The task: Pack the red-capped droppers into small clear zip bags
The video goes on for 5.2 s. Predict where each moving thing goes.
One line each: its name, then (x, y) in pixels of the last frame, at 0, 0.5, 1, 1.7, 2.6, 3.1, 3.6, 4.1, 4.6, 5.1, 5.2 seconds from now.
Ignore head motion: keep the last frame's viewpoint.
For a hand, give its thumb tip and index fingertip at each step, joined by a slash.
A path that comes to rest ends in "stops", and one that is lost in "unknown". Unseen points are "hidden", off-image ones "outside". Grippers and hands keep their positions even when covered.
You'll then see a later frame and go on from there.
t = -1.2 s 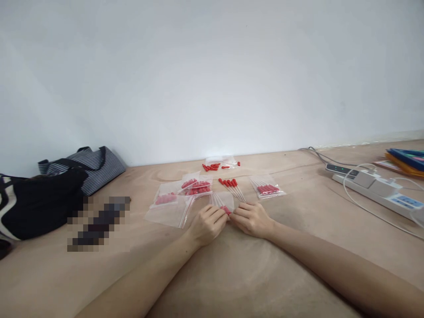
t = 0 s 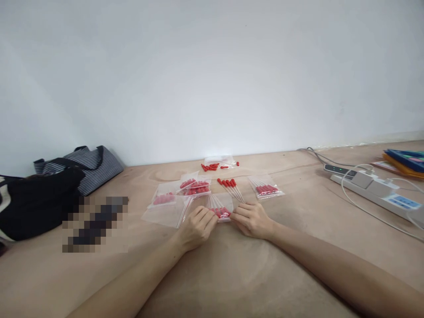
clear zip bag of red-capped droppers: (220, 208) (219, 210) (223, 214) (263, 175) (266, 183) stops
small clear zip bag: (166, 213) (166, 213) (166, 213) (163, 217) (204, 227) (204, 228) (205, 226) (204, 226) (206, 224) (211, 226) (213, 226)
red-capped dropper: (237, 187) (237, 187) (237, 187) (237, 187) (237, 187) (240, 181) (246, 205) (245, 206) (225, 223) (221, 228) (222, 228)
left hand: (215, 219)/(216, 222) (216, 224)/(204, 228) (215, 244)/(223, 215) (185, 228)/(180, 218) (227, 244)/(226, 219) (226, 244)/(225, 220) (217, 245)/(220, 219) (218, 245)/(220, 219) (220, 240)/(222, 217) (213, 245)/(217, 217) (208, 242)/(215, 223)
right hand: (233, 219)/(233, 221) (235, 219)/(241, 223) (238, 217)/(228, 210) (272, 176)/(268, 178) (235, 186)/(238, 184) (234, 184)/(238, 176) (248, 199)/(255, 193) (248, 200)/(255, 196) (230, 222)/(233, 217) (233, 222)/(235, 221) (233, 224)/(236, 222)

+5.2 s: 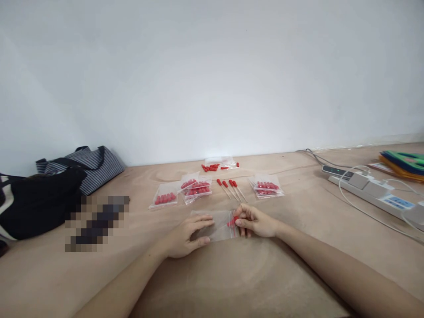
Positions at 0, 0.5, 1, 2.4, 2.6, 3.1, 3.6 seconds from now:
red-capped dropper: (238, 190) (238, 190) (238, 189) (225, 217) (217, 225) stops
red-capped dropper: (235, 189) (235, 189) (235, 189) (235, 189) (235, 189) (233, 188) (251, 197)
left hand: (210, 241)/(217, 222) (217, 233)/(223, 222) (217, 234)/(221, 222) (214, 235)/(218, 215) (214, 235)/(217, 216) (211, 234)/(216, 217) (211, 233)/(217, 220)
right hand: (234, 223)/(237, 222) (231, 224)/(236, 223) (238, 188)/(239, 188) (231, 214)/(235, 211) (229, 222)/(229, 226) (230, 184)/(235, 180) (250, 188)/(252, 176)

